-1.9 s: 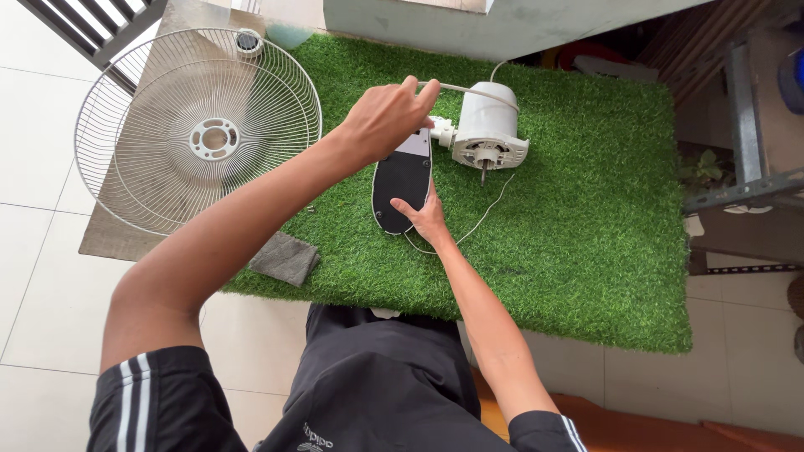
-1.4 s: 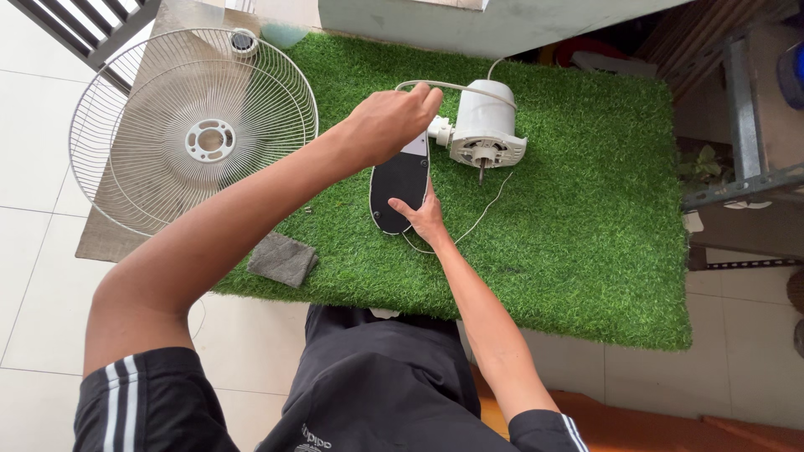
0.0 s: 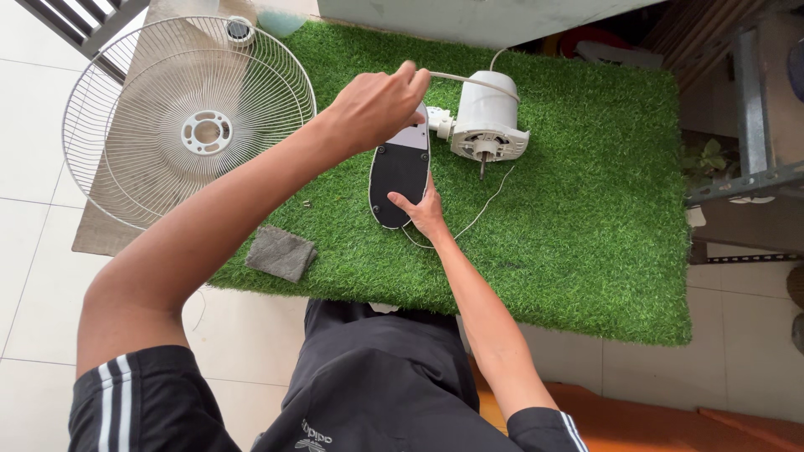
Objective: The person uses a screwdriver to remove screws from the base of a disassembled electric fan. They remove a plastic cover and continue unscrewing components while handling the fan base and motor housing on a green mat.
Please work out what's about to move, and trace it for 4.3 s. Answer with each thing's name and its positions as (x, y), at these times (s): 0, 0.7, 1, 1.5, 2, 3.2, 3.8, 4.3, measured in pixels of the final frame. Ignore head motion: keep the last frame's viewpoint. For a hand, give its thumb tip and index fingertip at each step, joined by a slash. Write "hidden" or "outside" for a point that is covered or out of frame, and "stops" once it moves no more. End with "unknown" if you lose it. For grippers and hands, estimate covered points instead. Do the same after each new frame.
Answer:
left hand: (417, 120)/(405, 87) (418, 118)/(407, 83) (420, 122)/(414, 107) (386, 108)/(399, 95) (412, 112)/(406, 93) (402, 122)/(407, 108) (426, 106)/(406, 90) (394, 104)/(410, 84)
right hand: (389, 195)/(412, 165) (390, 194)/(413, 163) (389, 194)/(415, 161) (390, 194)/(413, 163) (405, 171)/(413, 155) (410, 146)/(418, 144) stops

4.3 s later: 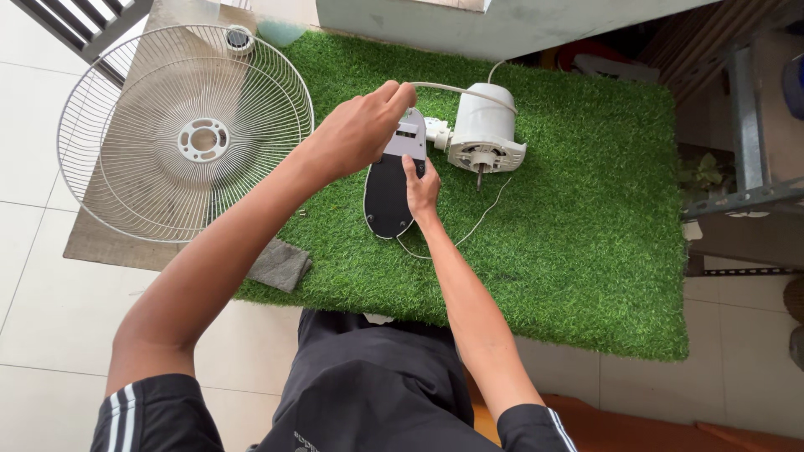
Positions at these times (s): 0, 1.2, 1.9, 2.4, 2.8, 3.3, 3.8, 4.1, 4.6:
left hand: (386, 119)/(402, 101) (397, 110)/(399, 98) (409, 120)/(398, 91) (379, 119)/(405, 90) (385, 109)/(401, 86) (383, 120)/(399, 100) (419, 131)/(402, 115) (382, 138)/(404, 115) (393, 127)/(398, 106)
right hand: (405, 158)/(407, 155) (406, 159)/(402, 170) (405, 157)/(402, 172) stops

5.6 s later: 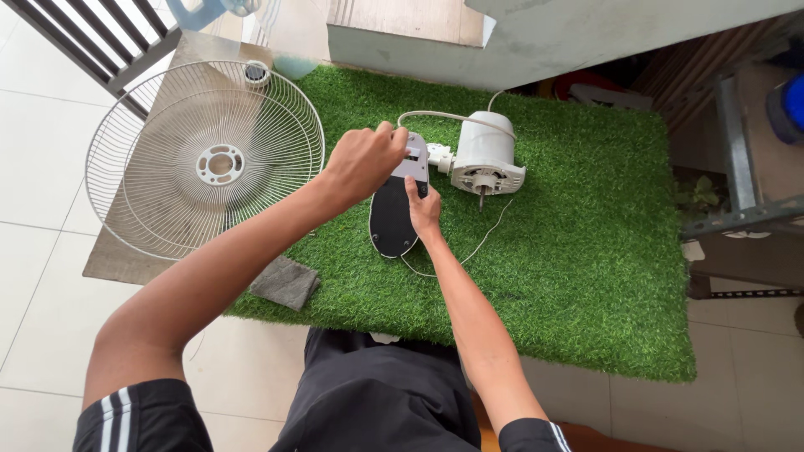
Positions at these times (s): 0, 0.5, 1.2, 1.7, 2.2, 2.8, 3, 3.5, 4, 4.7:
green-handled screwdriver: hidden hidden hidden (407, 143) (402, 144) (396, 144) (398, 143) (392, 144) (387, 143) (377, 160)
left hand: (404, 155)/(390, 141) (381, 157)/(390, 139) (388, 147)/(407, 130) (407, 145)/(391, 130) (394, 142)/(399, 128) (391, 157)/(392, 125) (391, 152)/(392, 126) (382, 154)/(385, 125) (389, 139)/(368, 142) (359, 172)/(352, 174)

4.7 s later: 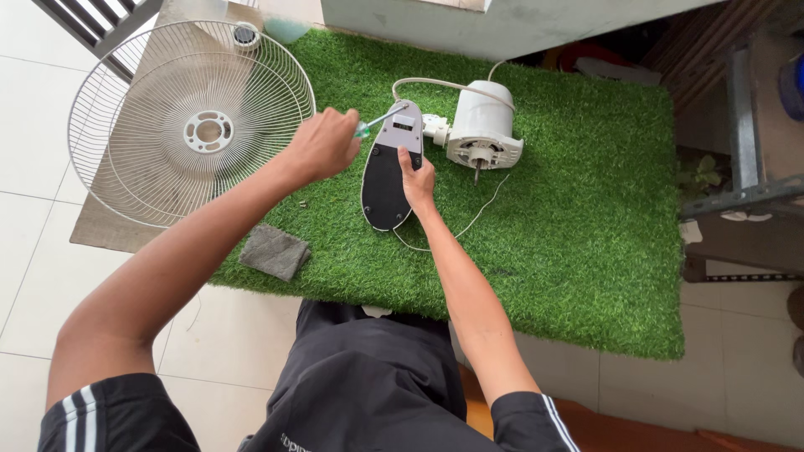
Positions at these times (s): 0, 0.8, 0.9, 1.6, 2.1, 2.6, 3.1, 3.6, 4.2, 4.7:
green-handled screwdriver: (369, 126) (370, 161) (367, 164) (346, 192) (304, 241) (306, 247) (300, 241) (298, 242) (287, 251) (287, 251)
small metal screw: (408, 105) (404, 107) (401, 108) (350, 143) (304, 198) (306, 209) (307, 210) (310, 208) (313, 205) (313, 201)
left hand: (350, 138)/(343, 140) (369, 178)/(364, 163) (369, 181)/(363, 166) (352, 219)/(345, 206) (311, 245)/(305, 238) (314, 251)/(308, 255) (306, 248)/(300, 252) (306, 250)/(299, 242) (296, 261)/(287, 250) (295, 259)/(289, 249)
right hand: (401, 150)/(402, 165) (403, 152)/(404, 168) (403, 153)/(404, 168) (416, 147)/(421, 114) (418, 141)/(415, 114) (419, 141)/(413, 114) (418, 139)/(413, 115) (345, 179)/(344, 175) (319, 196)/(324, 196) (326, 194)/(319, 190)

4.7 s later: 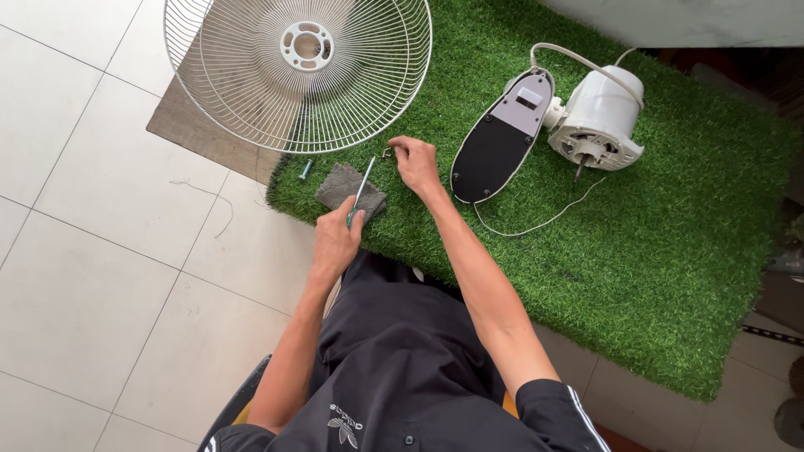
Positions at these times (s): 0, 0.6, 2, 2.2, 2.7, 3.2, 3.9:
green-handled screwdriver: (357, 200) (366, 190) (438, 183) (438, 183) (431, 188) stops
small white slotted cover plate: (525, 103) (525, 103) (535, 118) (478, 131) (416, 136) (406, 131) (409, 130)
left hand: (362, 210)/(356, 197) (369, 204)/(361, 188) (437, 206)/(430, 187) (438, 204)/(428, 182) (387, 173)/(392, 156) (392, 172)/(397, 161) (451, 170)/(452, 155)
right hand: (398, 146)/(391, 140) (399, 151)/(393, 142) (543, 115)/(542, 115) (485, 134)/(486, 131) (425, 136)/(426, 137) (413, 131)/(416, 132) (529, 131)/(545, 121)

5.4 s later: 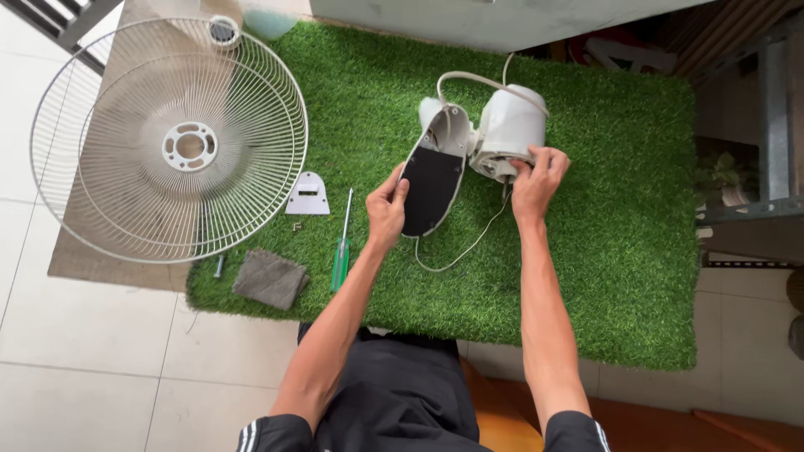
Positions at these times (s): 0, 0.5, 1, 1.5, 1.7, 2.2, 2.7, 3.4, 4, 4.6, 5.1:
white fan base with motor housing: (435, 169) (452, 174) (439, 175) (439, 176) (438, 177) (438, 176) (438, 177) (436, 174) (439, 168) (432, 171) (433, 174)
green-handled screwdriver: (343, 241) (343, 241) (343, 241) (348, 231) (373, 230) (386, 208) (385, 203) hidden hidden (416, 170) (407, 176)
left hand: (406, 180)/(403, 162) (427, 187)/(427, 171) (370, 235)/(358, 215) (350, 252)/(343, 230) (374, 245)/(370, 220) (382, 225)/(381, 205) (378, 215)/(380, 198) (397, 198)/(396, 195) (405, 179)/(408, 173) (399, 187)/(414, 180) (399, 196)/(401, 192)
right hand: (519, 158)/(529, 151) (536, 174)/(544, 166) (436, 207)/(457, 188) (435, 211)/(457, 189) (434, 211)/(457, 188) (433, 211)/(454, 188) (434, 210)/(455, 187) (431, 208)/(453, 185) (432, 202)/(456, 180) (428, 206)/(447, 184) (430, 207)/(441, 187)

